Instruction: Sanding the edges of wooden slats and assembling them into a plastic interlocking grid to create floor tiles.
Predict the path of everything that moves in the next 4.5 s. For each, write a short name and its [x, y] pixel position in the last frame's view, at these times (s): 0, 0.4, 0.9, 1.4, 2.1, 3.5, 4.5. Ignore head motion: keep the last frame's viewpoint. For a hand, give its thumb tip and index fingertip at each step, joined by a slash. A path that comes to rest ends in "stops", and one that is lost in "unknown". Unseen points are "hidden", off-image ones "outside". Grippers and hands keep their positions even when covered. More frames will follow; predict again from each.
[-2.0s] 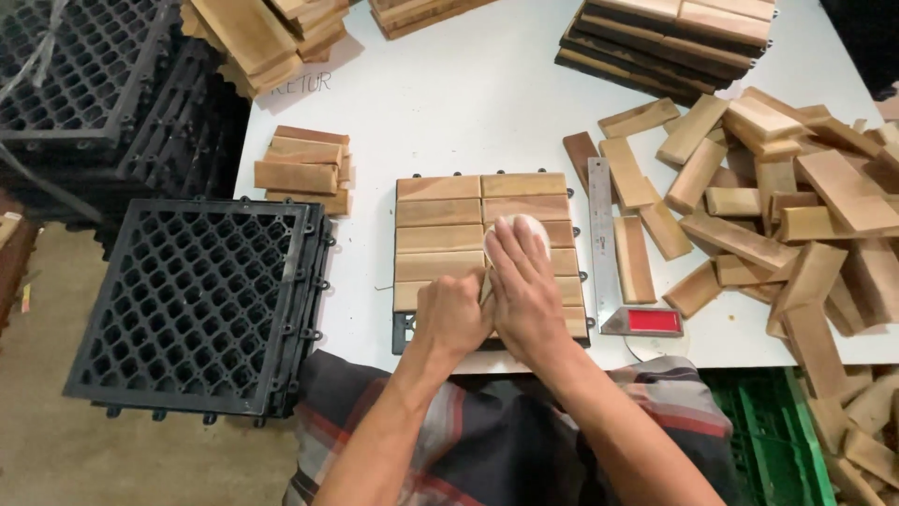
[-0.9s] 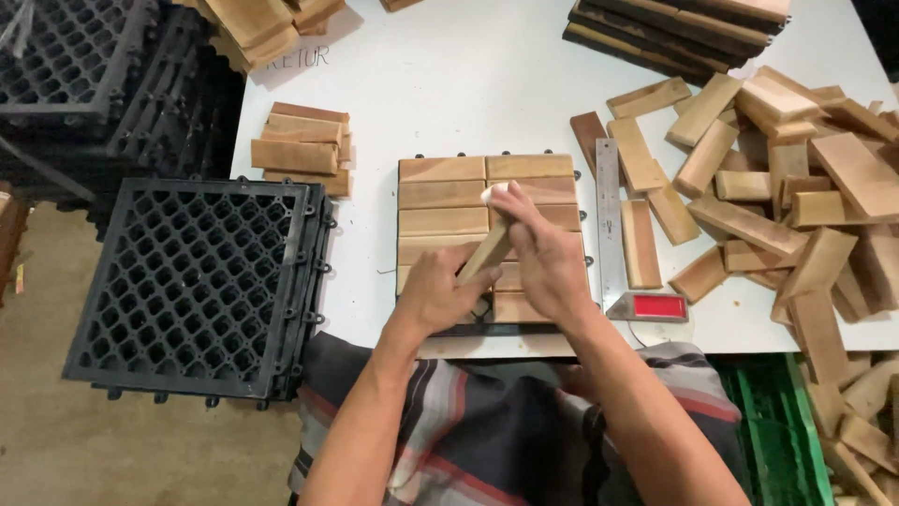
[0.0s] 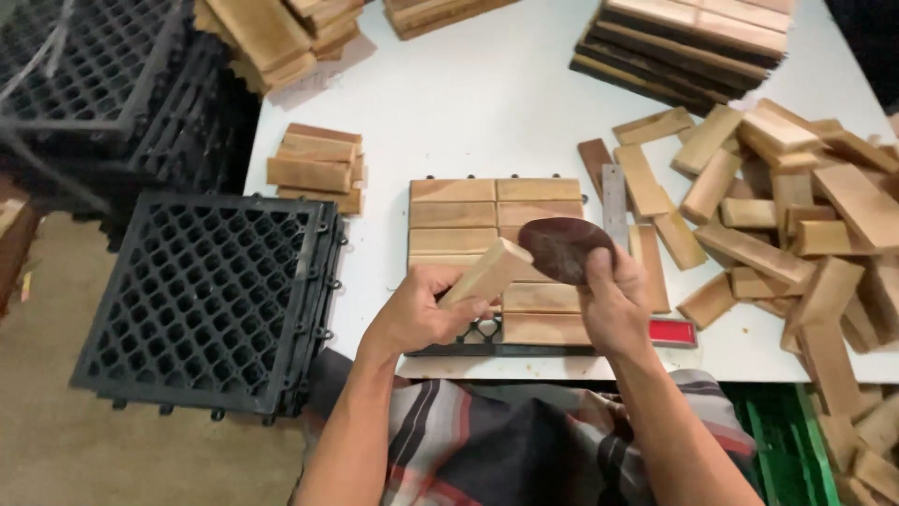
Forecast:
light wooden slat: [485, 277] [491, 274] [480, 266] [479, 254] [454, 331] stops
round sanding disc, maroon and white: [566, 250] [542, 243] [571, 243] [614, 262] [662, 282] stops
left hand: [493, 297]/[485, 311] [491, 305]/[476, 308] [483, 287]/[447, 304] [464, 231]/[492, 236] [417, 343]/[405, 329] [419, 330]/[402, 303] [507, 306]/[474, 258]
right hand: [600, 249]/[574, 229] [553, 242]/[525, 231] [588, 251]/[560, 228] [583, 254]/[602, 223] [501, 355]/[486, 317] [508, 337]/[508, 318] [508, 309]/[536, 267]

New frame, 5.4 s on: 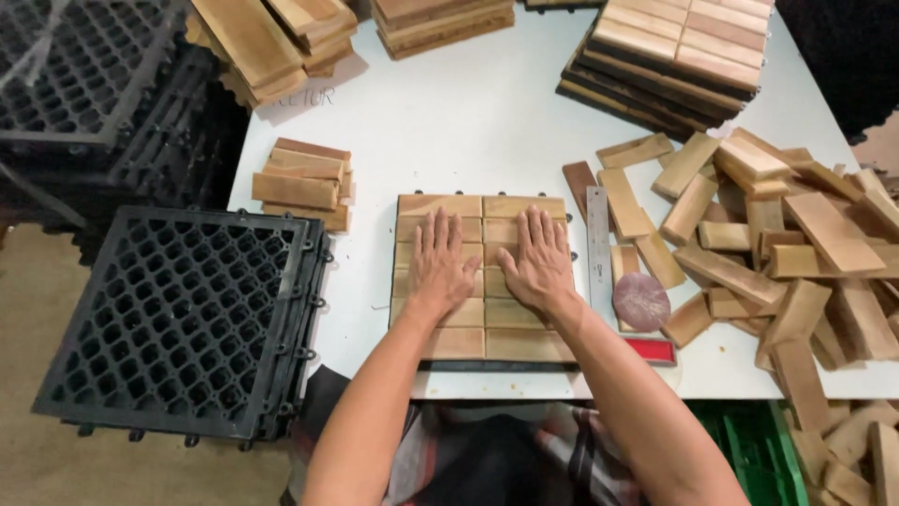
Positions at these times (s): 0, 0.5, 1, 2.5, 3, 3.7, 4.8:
black plastic grid: [180, 319] [180, 319] [180, 319] [180, 319] [170, 328] [220, 240] [489, 287]
left hand: [481, 262]/[458, 218] [480, 299]/[456, 252] [476, 313]/[451, 269] [317, 269]/[257, 250] [118, 339]/[45, 342] [147, 318]/[98, 301] [432, 314]/[388, 282]
right hand: [495, 252]/[521, 217] [502, 296]/[528, 256] [504, 326]/[527, 278] [495, 317]/[517, 277] [263, 346]/[303, 295] [377, 268]/[403, 219] [550, 299]/[585, 268]

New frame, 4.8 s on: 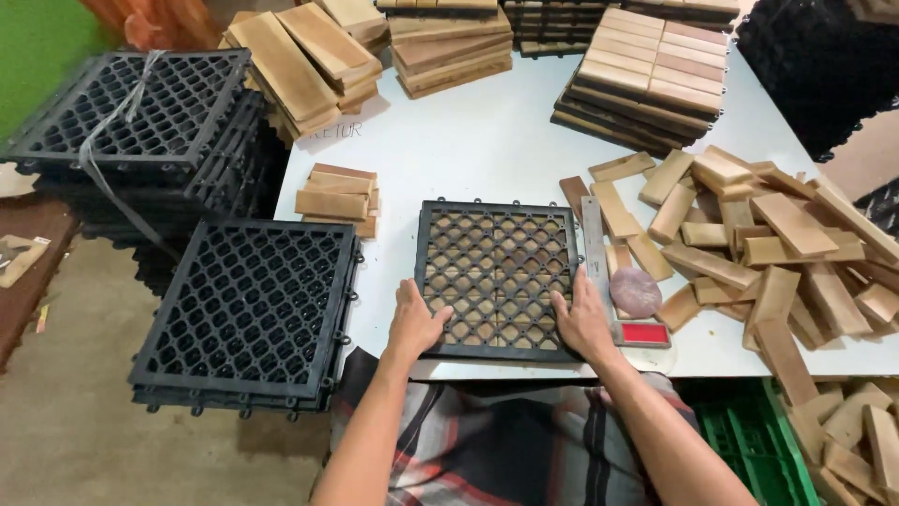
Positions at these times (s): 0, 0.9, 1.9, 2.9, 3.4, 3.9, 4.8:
light wooden slat: [712, 267] [712, 267] [712, 267] [712, 267] [712, 267] [718, 264] [594, 269]
light wooden slat: [794, 225] [794, 225] [794, 225] [794, 225] [794, 225] [797, 226] [676, 237]
left hand: [449, 307]/[409, 282] [428, 300]/[412, 293] [501, 277]/[473, 232] [501, 277]/[470, 233] [526, 263]/[491, 213] [692, 303]/[703, 255] [581, 259]/[577, 256]
right hand: [552, 292]/[581, 267] [551, 291]/[577, 266] [503, 264]/[517, 230] [506, 264]/[519, 231] [543, 255]/[556, 219] [772, 268]/[802, 240] [700, 270]/[691, 267]

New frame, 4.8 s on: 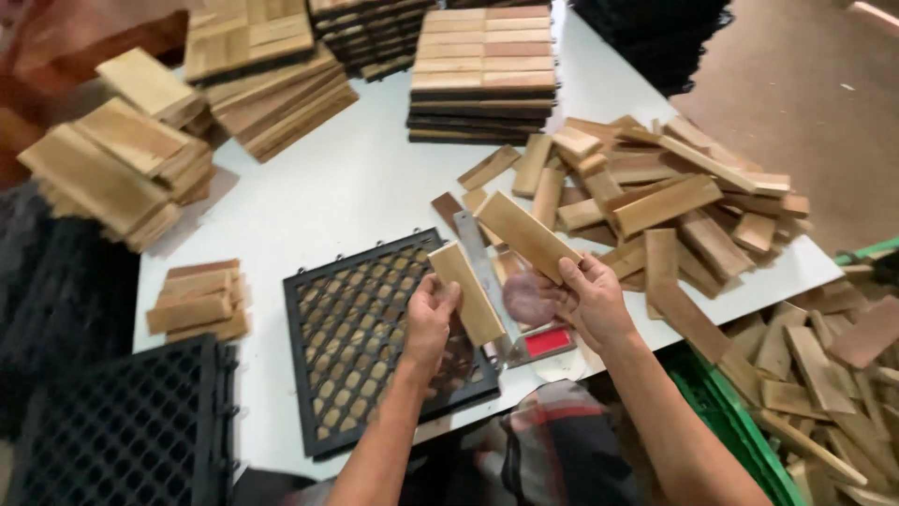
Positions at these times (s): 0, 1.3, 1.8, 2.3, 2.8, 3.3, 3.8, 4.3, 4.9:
round sanding disc, maroon and white: [530, 297] [530, 297] [530, 297] [530, 297] [530, 297] [530, 297] [525, 299] [418, 297] [384, 322]
light wooden slat: [466, 292] [345, 388] [369, 371] [358, 373] [365, 367] [363, 369] [371, 374] stops
light wooden slat: [528, 236] [376, 375] [392, 362] [393, 360] [396, 356] [393, 343] [363, 341] [360, 327] [356, 347]
left hand: [454, 285]/[451, 282] [366, 378]/[348, 365] [363, 358]/[361, 350] [369, 384]/[336, 349] [384, 377]/[364, 340] [370, 363]/[333, 338] [369, 346]/[375, 347] [360, 332]/[372, 318] [378, 347]/[366, 352]
right hand: [564, 261]/[557, 260] [377, 381]/[378, 363] [393, 364]/[396, 349] [396, 362]/[401, 333] [395, 365]/[403, 332] [386, 337]/[399, 321] [496, 320]/[512, 293] [410, 277]/[411, 277] [360, 289]/[377, 311]

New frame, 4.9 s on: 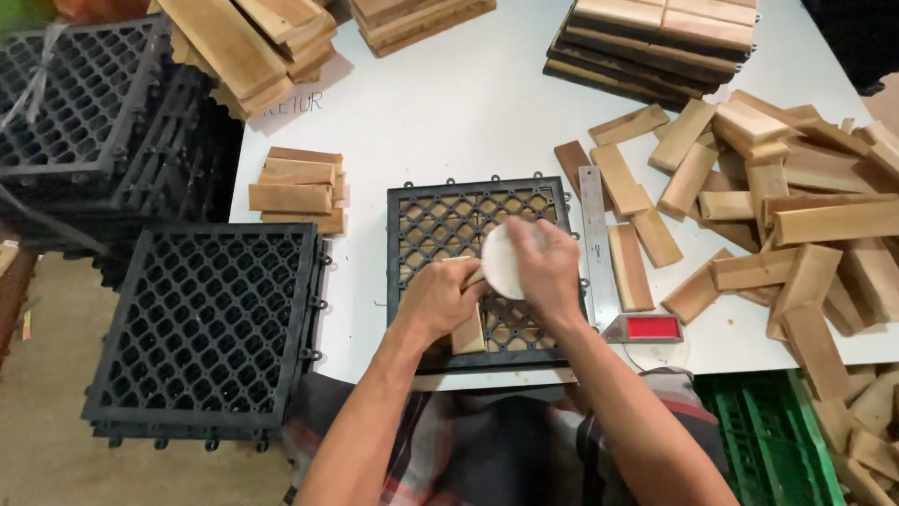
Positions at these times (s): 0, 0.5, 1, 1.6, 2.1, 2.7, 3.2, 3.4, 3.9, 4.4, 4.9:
round sanding disc, maroon and white: [513, 260] [509, 258] [535, 248] [550, 246] [522, 270] [559, 266] [515, 281] [521, 272] [554, 282] [488, 270] [514, 254]
light wooden slat: [472, 277] [472, 284] [479, 287] [481, 294] [480, 302] [479, 294] [449, 297] [451, 305] [457, 299] [478, 318] [499, 338]
left hand: [494, 283]/[477, 284] [499, 293]/[475, 297] [488, 299]/[467, 310] [494, 306]/[474, 320] [495, 312]/[460, 325] [499, 298]/[482, 324] [421, 243]/[473, 254] [429, 249]/[474, 252] [428, 246]/[473, 243] [503, 322]/[499, 318] [504, 349]/[485, 360]
right hand: [498, 219]/[501, 246] [495, 219]/[509, 246] [540, 203]/[537, 239] [549, 204]/[554, 240] [506, 231]/[523, 247] [547, 223]/[552, 244] [516, 257]/[520, 260] [535, 244]/[530, 250] [565, 234]/[539, 248] [477, 285]/[477, 253] [489, 246]/[513, 247]

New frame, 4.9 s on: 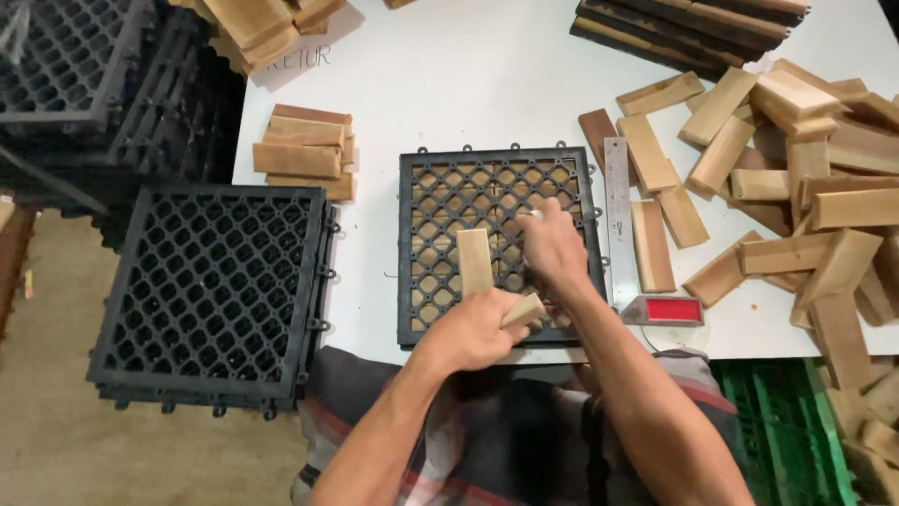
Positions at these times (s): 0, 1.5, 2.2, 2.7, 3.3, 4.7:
round sanding disc, maroon and white: [535, 225] [562, 256] [548, 285] [526, 268] [533, 284] [494, 293]
light wooden slat: [520, 312] [474, 302] [455, 273] [462, 251] [433, 267] [435, 275]
left hand: [524, 324]/[505, 335] [457, 242]/[514, 276] [404, 218]/[473, 228] [510, 246]/[503, 240] [429, 224]/[456, 258] [417, 213]/[438, 258]
right hand: [508, 216]/[532, 217] [546, 225]/[540, 227] [536, 238]/[506, 248] [510, 232]/[526, 237] [543, 202]/[543, 263] [512, 224]/[506, 268]

